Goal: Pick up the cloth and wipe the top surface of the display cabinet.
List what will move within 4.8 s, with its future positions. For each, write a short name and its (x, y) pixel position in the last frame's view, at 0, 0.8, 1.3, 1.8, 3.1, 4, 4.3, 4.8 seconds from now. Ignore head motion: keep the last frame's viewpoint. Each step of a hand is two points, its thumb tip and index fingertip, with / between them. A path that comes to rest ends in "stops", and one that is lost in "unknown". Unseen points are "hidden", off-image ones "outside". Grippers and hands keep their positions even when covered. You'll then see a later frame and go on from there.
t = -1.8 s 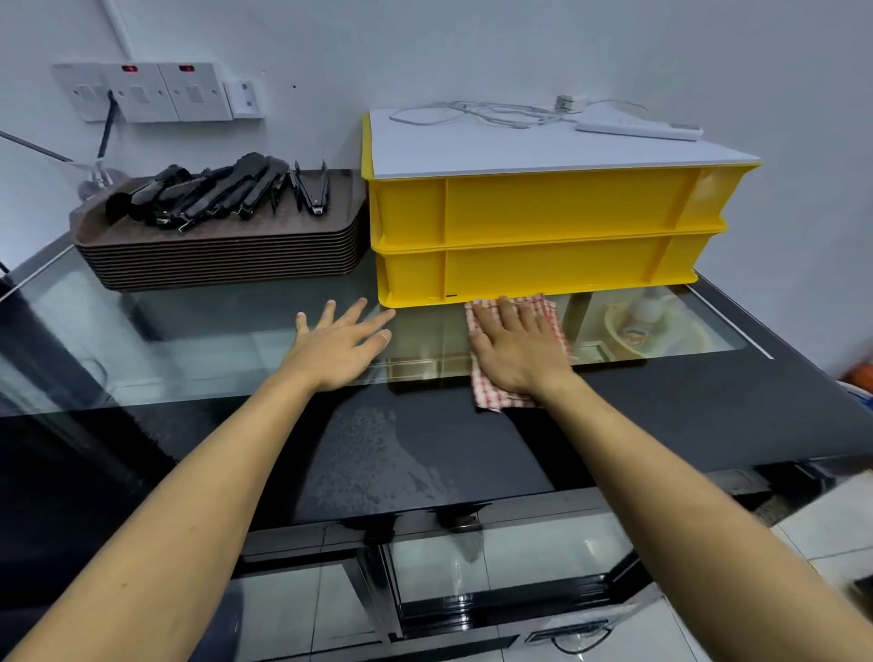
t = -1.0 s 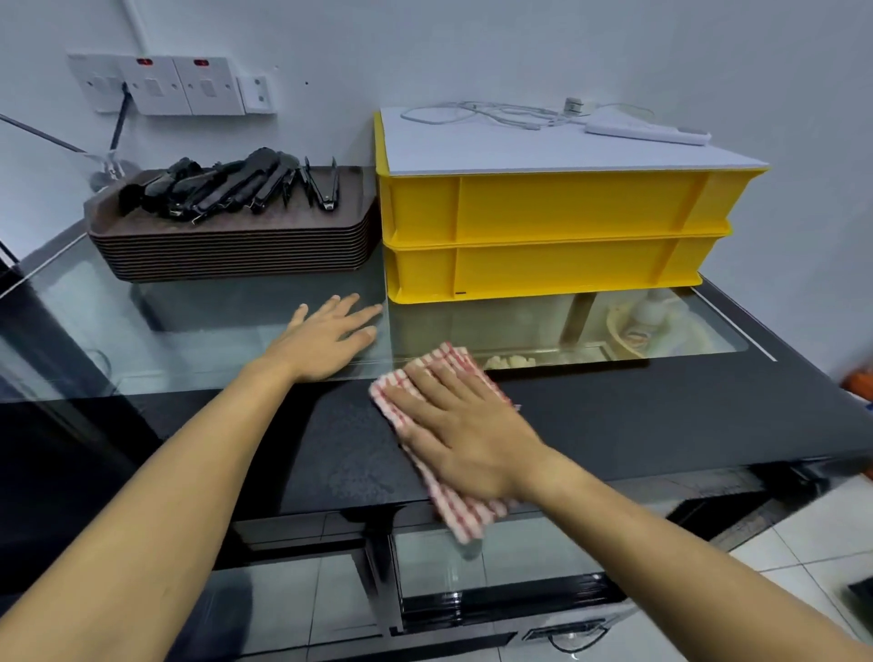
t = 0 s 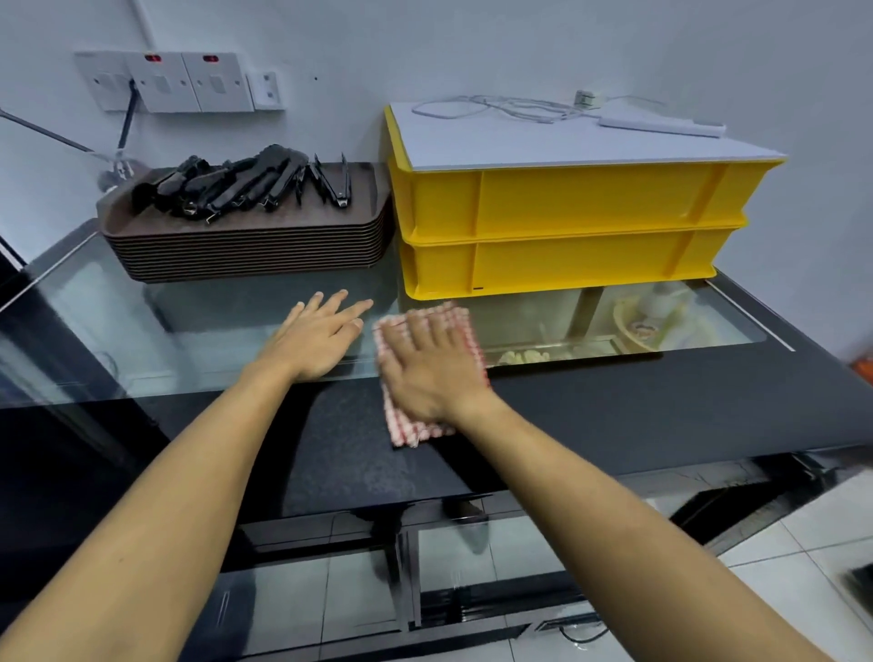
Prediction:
red and white checkered cloth: (431, 373) (496, 414) (452, 436) (417, 429) (488, 385) (394, 427) (418, 365) (381, 390)
left hand: (355, 317)/(368, 298) (355, 318)/(368, 298) (353, 318)/(367, 298) (350, 321)/(364, 300) (316, 320)/(330, 295) (316, 322)/(330, 296) (317, 311)/(332, 296) (328, 300)/(342, 298)
right hand: (385, 350)/(393, 316) (454, 400)/(432, 360) (404, 421)/(386, 378) (369, 413)/(361, 364) (441, 362)/(438, 326) (342, 411)/(336, 365) (375, 340)/(390, 306) (437, 334)/(439, 308)

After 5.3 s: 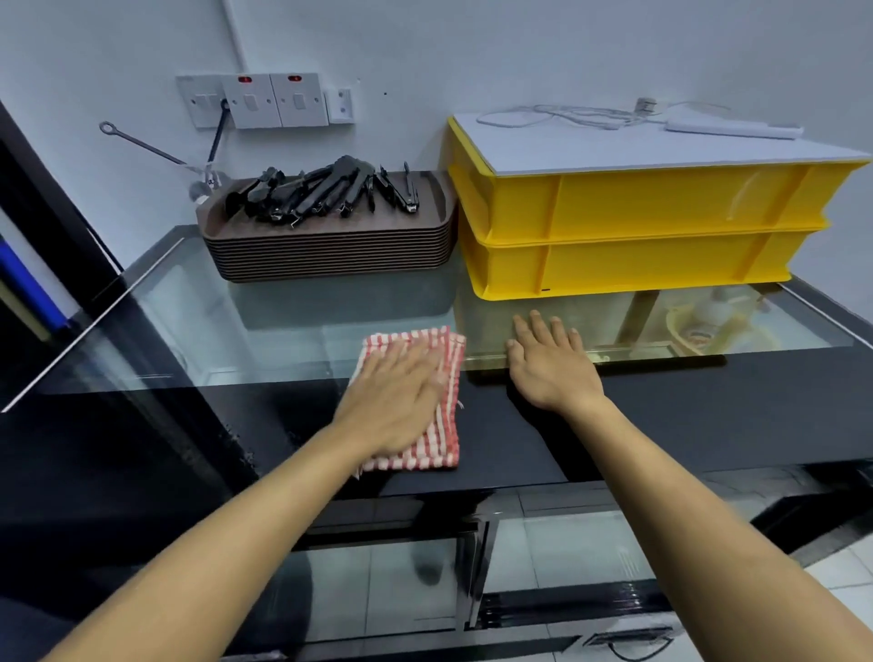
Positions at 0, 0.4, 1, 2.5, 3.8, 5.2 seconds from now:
red and white checkered cloth: (406, 399) (436, 414) (437, 331) (412, 315) (429, 359) (378, 394)
left hand: (437, 370)/(432, 333) (474, 385)/(474, 346) (464, 310)/(463, 286) (444, 294)/(438, 273) (465, 336)/(466, 309) (408, 366)/(414, 333)
right hand: (515, 341)/(521, 314) (514, 342)/(518, 320) (494, 336)/(492, 322) (484, 334)/(490, 305) (489, 334)/(491, 307) (490, 339)/(487, 313)

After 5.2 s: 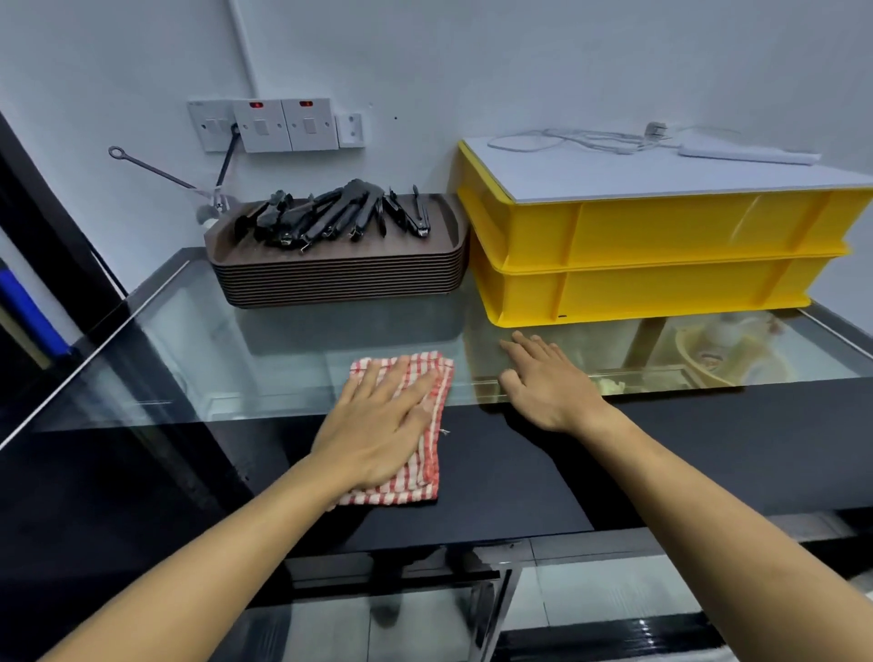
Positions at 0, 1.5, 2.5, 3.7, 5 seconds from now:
red and white checkered cloth: (391, 427) (415, 360) (322, 369) (290, 417) (367, 350)
left hand: (424, 399)/(429, 363) (434, 340)/(446, 317) (353, 343)/(350, 317) (327, 383)/(330, 350) (398, 330)/(393, 307)
right hand: (508, 369)/(503, 341) (456, 368)/(462, 335) stops

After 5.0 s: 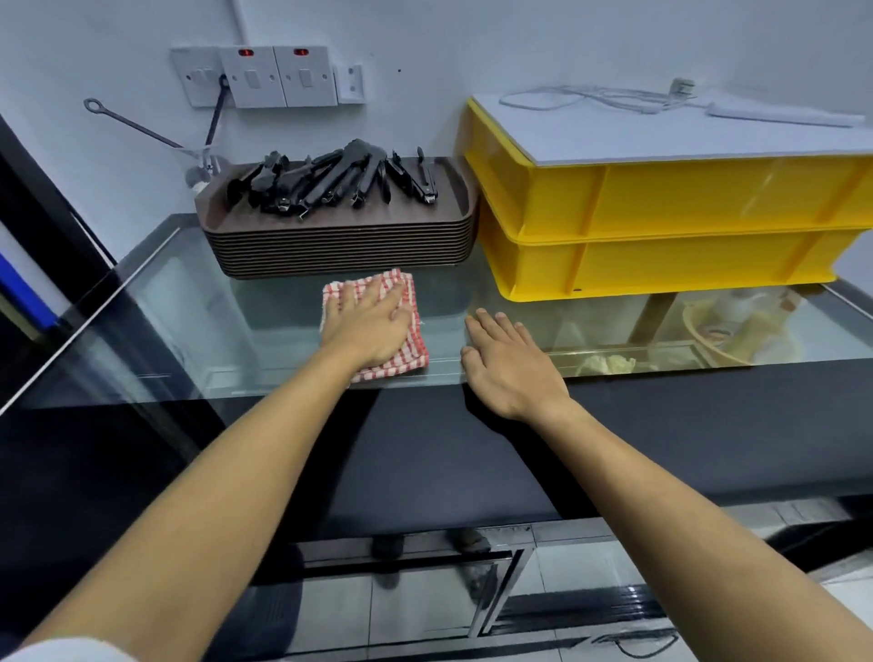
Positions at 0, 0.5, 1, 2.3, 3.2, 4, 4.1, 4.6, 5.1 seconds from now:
red and white checkered cloth: (372, 325) (409, 318) (404, 324) (302, 460) (337, 415) (363, 336) (356, 331) (366, 329) (346, 434)
left hand: (405, 304)/(399, 279) (435, 295)/(439, 273) (437, 304)/(440, 280) (341, 421)/(350, 369) (368, 384)/(381, 344) (387, 305)/(397, 287) (381, 301)/(388, 280) (392, 307)/(393, 281) (385, 401)/(396, 355)
right hand: (472, 345)/(473, 313) (471, 345)/(473, 313) (472, 345)/(476, 312) (419, 358)/(433, 325) stops

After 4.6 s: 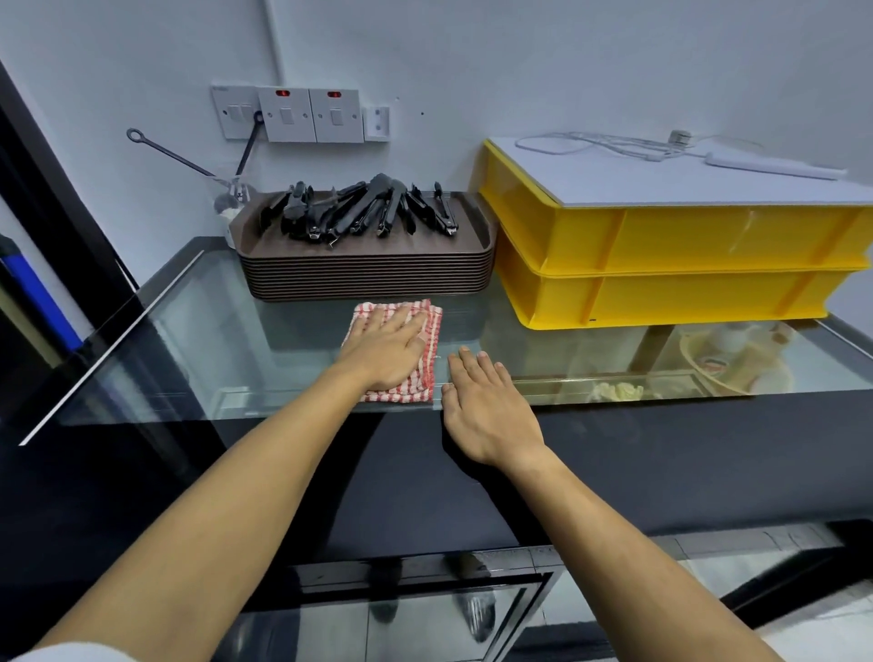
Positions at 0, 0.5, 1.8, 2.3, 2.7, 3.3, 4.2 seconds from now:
red and white checkered cloth: (391, 352) (383, 455) (283, 496) (346, 391) (344, 375) (361, 357) (217, 408)
left hand: (418, 332)/(418, 307) (422, 422)/(429, 378) (322, 457)/(334, 406) (376, 369)/(383, 337) (369, 348)/(378, 321) (385, 333)/(395, 309) (257, 377)/(261, 342)
right hand: (450, 383)/(457, 350) (453, 384)/(456, 350) (409, 394)/(427, 360) stops

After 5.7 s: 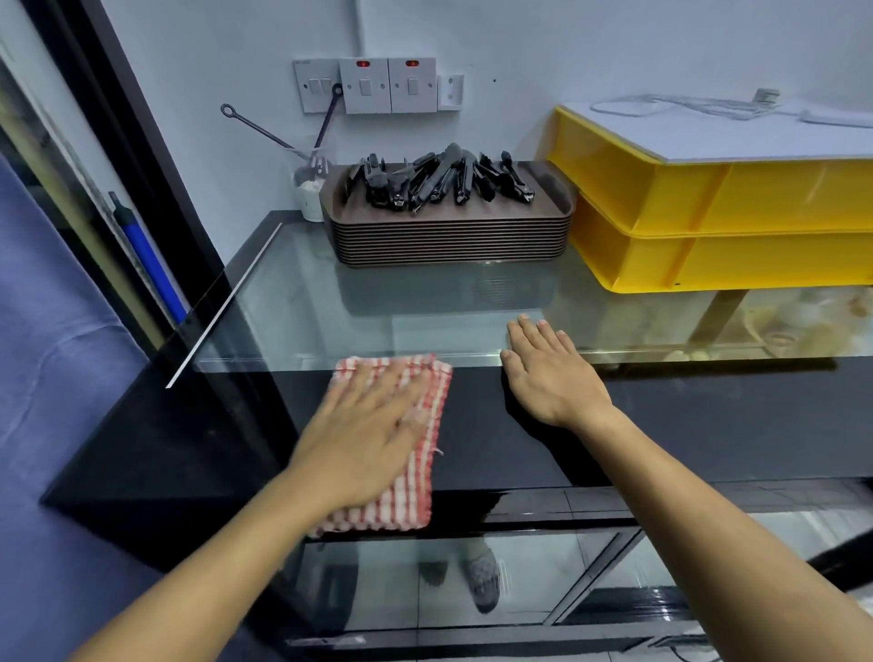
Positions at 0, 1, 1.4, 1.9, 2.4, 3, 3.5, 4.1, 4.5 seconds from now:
red and white checkered cloth: (381, 442) (374, 318) (390, 313) (418, 308) (417, 338) (389, 365) (332, 368) (315, 372) (289, 386)
left hand: (418, 403)/(422, 360) (407, 294)/(398, 271) (421, 293)/(414, 272) (445, 287)/(440, 268) (443, 313)/(445, 287) (424, 338)/(422, 308) (367, 341)/(365, 311) (349, 343)/(346, 313) (325, 354)/(325, 321)
right hand: (511, 348)/(516, 318) (508, 347)/(513, 316) (508, 347)/(513, 315) (509, 347)/(514, 315) (509, 347)/(513, 316) (510, 349)/(515, 318) (509, 350)/(514, 320) (443, 363)/(458, 332) (443, 364)/(458, 332)

